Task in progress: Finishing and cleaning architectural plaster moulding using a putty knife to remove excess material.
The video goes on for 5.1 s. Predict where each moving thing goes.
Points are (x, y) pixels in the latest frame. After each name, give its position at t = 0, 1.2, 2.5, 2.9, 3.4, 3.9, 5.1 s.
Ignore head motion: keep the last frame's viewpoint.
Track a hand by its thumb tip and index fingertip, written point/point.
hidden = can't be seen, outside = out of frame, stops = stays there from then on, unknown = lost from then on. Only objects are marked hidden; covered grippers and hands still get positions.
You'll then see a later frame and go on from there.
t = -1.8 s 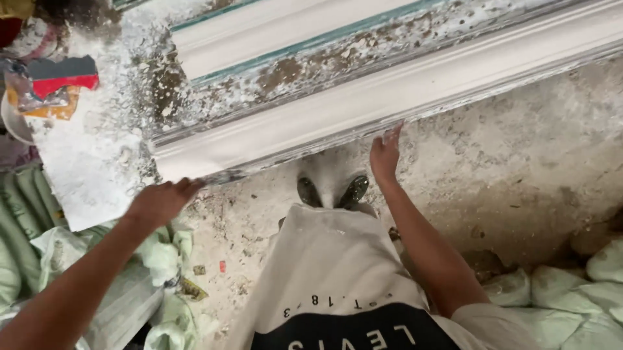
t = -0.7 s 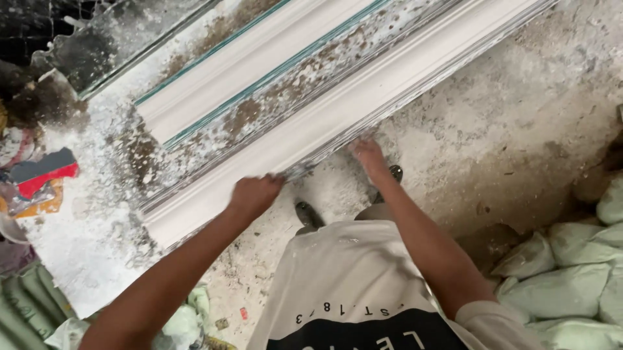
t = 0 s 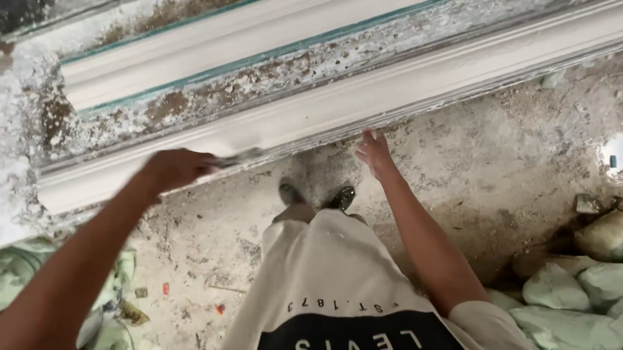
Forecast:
metal putty knife: (237, 158) (380, 118) (350, 134) (441, 110) (462, 104) (370, 142) (367, 130)
left hand: (213, 169)/(216, 161) (356, 130)/(358, 129) (332, 144)/(336, 132) (422, 120)/(420, 114) (440, 111)/(441, 109) (339, 157)/(358, 139) (345, 145)/(355, 129)
right hand: (366, 127)/(379, 128) (367, 133)/(372, 131) (449, 121)/(473, 99) (455, 115)/(471, 106) (471, 110)/(479, 107) (495, 107)/(491, 103) (488, 103)/(509, 88)

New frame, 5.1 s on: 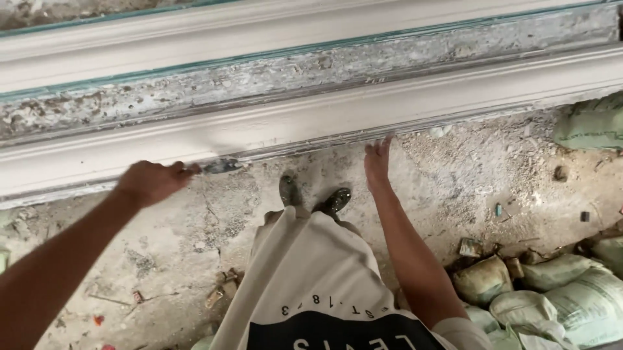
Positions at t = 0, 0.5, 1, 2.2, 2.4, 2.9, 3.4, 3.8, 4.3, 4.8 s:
metal putty knife: (216, 167) (385, 135) (327, 144) (421, 117) (466, 115) (360, 170) (456, 155) (388, 172) (485, 136) (397, 150)
left hand: (183, 185)/(202, 166) (364, 140)/(360, 142) (301, 153)/(315, 143) (410, 125)/(407, 119) (456, 122)/(450, 119) (334, 184)/(348, 170) (439, 161)/(435, 162) (359, 187)/(367, 176) (466, 144)/(460, 148) (384, 161)/(378, 158)
right hand: (366, 147)/(390, 134) (373, 151)/(400, 135) (373, 144)/(389, 133) (400, 153)/(397, 143) (430, 156)/(432, 145) (436, 162)/(457, 142) (452, 163)/(461, 150) (454, 164)/(459, 149) (472, 165)/(466, 154) (470, 163)/(462, 157)

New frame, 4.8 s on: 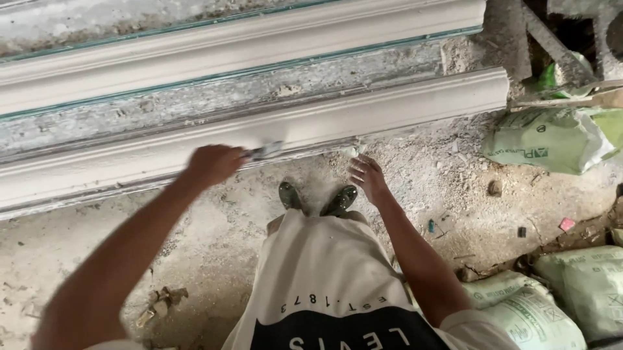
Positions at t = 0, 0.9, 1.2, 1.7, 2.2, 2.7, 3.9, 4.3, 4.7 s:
metal putty knife: (263, 151) (337, 140) (321, 144) (367, 155) (365, 167) (367, 185) (429, 154) (433, 159) (464, 143)
left hand: (244, 162)/(244, 158) (325, 141)/(324, 143) (309, 155)/(300, 156) (355, 168)/(344, 166) (358, 184)/(348, 177) (339, 203)/(356, 191) (410, 171)/(406, 163) (415, 168)/(426, 159) (449, 149)/(451, 142)
right hand: (359, 163)/(359, 157) (347, 158)/(344, 153) (383, 168)/(379, 164) (458, 148)/(448, 145) (470, 133)/(455, 129) (474, 124)/(461, 122) (482, 158)/(470, 158) (480, 154)/(470, 154) (488, 162)/(476, 160)

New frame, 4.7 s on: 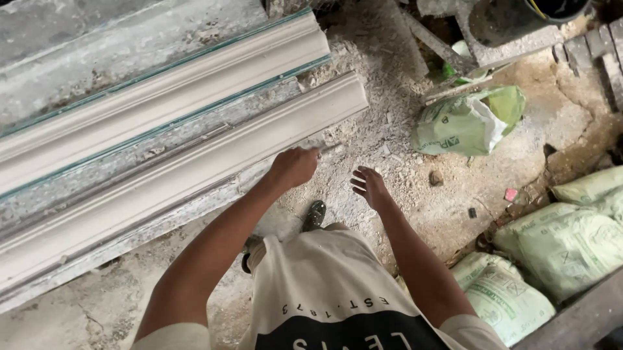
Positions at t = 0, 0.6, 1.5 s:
metal putty knife: (329, 152) (274, 162) (289, 157)
long white plaster moulding with grey edges: (185, 175) (185, 175) (175, 167)
left hand: (314, 158)/(318, 151) (267, 166)/(264, 157) (274, 182)/(282, 172)
right hand: (364, 169)/(358, 167) (365, 162)/(357, 161) (377, 117)/(363, 117)

